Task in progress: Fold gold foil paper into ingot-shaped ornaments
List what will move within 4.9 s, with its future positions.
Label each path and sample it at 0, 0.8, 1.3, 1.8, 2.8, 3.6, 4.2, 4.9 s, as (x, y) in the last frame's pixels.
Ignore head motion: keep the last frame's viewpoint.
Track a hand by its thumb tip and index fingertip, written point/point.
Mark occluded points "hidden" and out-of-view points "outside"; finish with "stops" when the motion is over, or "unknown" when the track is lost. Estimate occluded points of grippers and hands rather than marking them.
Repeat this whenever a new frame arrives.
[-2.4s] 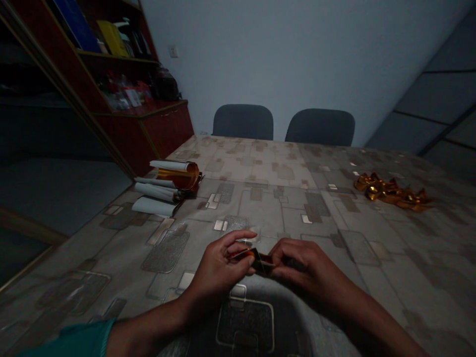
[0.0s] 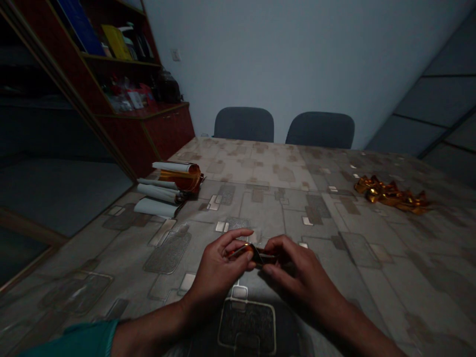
left hand: (259, 252)/(252, 235) (260, 258)/(256, 249) (262, 259)/(252, 254) (260, 254)/(250, 250) (260, 252)/(251, 249) (260, 251)/(249, 247) (260, 253)/(247, 250) (258, 250)/(248, 243)
right hand: (267, 267)/(266, 259) (264, 266)/(264, 261) (270, 261)/(271, 264) (270, 271)/(268, 247) (273, 262)/(280, 275) (268, 261)/(271, 266) (267, 267)/(264, 251) (270, 283)/(263, 254)

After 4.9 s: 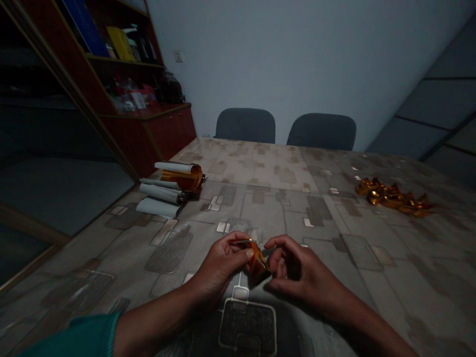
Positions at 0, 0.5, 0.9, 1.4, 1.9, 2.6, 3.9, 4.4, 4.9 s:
folded gold foil paper: (257, 263) (259, 278) (261, 278) (261, 257) (259, 254) (258, 258) (263, 258) stops
left hand: (259, 251)/(249, 244) (265, 272)/(265, 234) (267, 266)/(253, 266) (269, 275)/(272, 264) (264, 255)/(265, 259) (270, 267)/(268, 266) (270, 264)/(280, 278) (265, 255)/(263, 283) (268, 267)/(259, 263)
right hand: (271, 284)/(264, 255) (265, 284)/(258, 270) (266, 266)/(267, 274) (274, 259)/(275, 264) (282, 271)/(266, 265) (273, 257)/(271, 268) (264, 270)/(268, 278) (272, 266)/(274, 274) (271, 266)/(274, 276)

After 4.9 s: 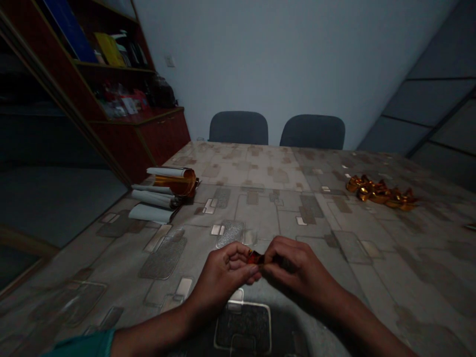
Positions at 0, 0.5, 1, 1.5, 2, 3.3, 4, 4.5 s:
left hand: (261, 267)/(253, 263) (259, 272)/(254, 269) (260, 269)/(254, 265) (260, 259)/(251, 259) (258, 263)/(249, 259) (257, 258)/(250, 256) stops
right hand: (264, 266)/(267, 275) (267, 273)/(268, 282) (268, 272)/(268, 276) (265, 265)/(265, 265) (261, 270)/(259, 258) (264, 261)/(263, 266) (265, 256)/(267, 262) (264, 258)/(263, 254)

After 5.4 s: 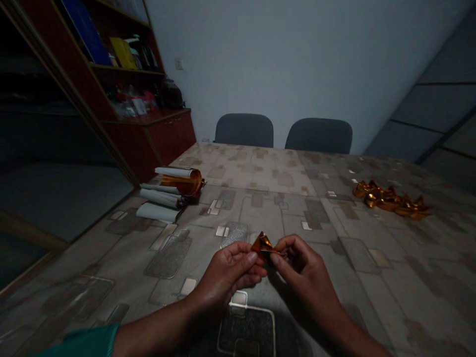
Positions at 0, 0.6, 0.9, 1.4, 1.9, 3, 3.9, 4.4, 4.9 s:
folded gold foil paper: (263, 247) (263, 257) (263, 258) (262, 260) (259, 255) (260, 258) (260, 246) stops
right hand: (272, 255)/(275, 257) (269, 259)/(270, 262) (268, 262)/(270, 265) (270, 262)/(270, 264) (270, 254)/(267, 256) (269, 260)/(270, 270) (268, 258)/(265, 263) (268, 260)/(267, 255) (271, 262)/(271, 264)

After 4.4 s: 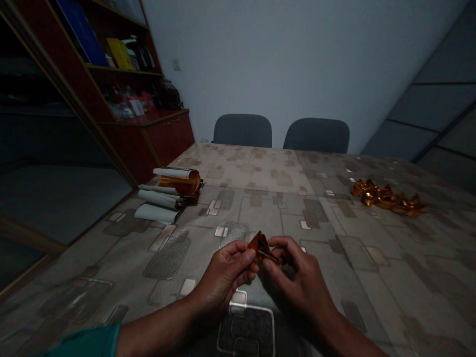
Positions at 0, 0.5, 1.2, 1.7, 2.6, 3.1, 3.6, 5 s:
folded gold foil paper: (261, 247) (261, 247) (265, 264) (267, 265) (263, 269) (265, 276) (263, 285) (267, 280)
left hand: (259, 250)/(252, 254) (258, 252)/(256, 253) (259, 267)/(267, 268) (261, 264)/(263, 266) (260, 264)/(264, 267) (263, 271)/(269, 271) (263, 277)/(273, 287) (262, 281)/(261, 272)
right hand: (267, 259)/(266, 254) (270, 261)/(270, 263) (270, 255)/(267, 274) (274, 258)/(279, 271) (272, 264)/(268, 269) (275, 262)/(267, 271) (279, 249)/(272, 255) (268, 288)/(275, 269)

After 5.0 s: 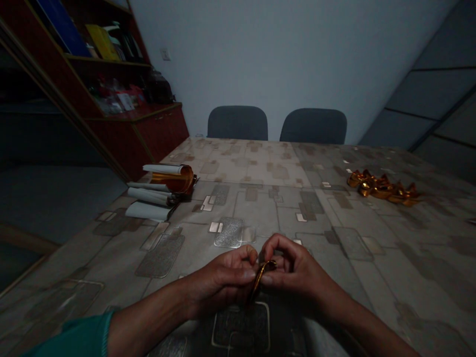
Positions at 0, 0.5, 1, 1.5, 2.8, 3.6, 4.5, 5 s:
left hand: (256, 276)/(255, 267) (256, 280)/(259, 272) (254, 273)/(261, 273) (258, 292)/(261, 273) (260, 284)/(252, 267) (263, 289)/(252, 266) (268, 278)/(250, 265) (265, 281)/(252, 264)
right hand: (260, 284)/(269, 264) (263, 293)/(267, 262) (257, 279)/(266, 264) (255, 301)/(264, 273) (261, 277)/(263, 262) (262, 283)/(267, 278) (259, 279)/(261, 275) (262, 276)/(262, 273)

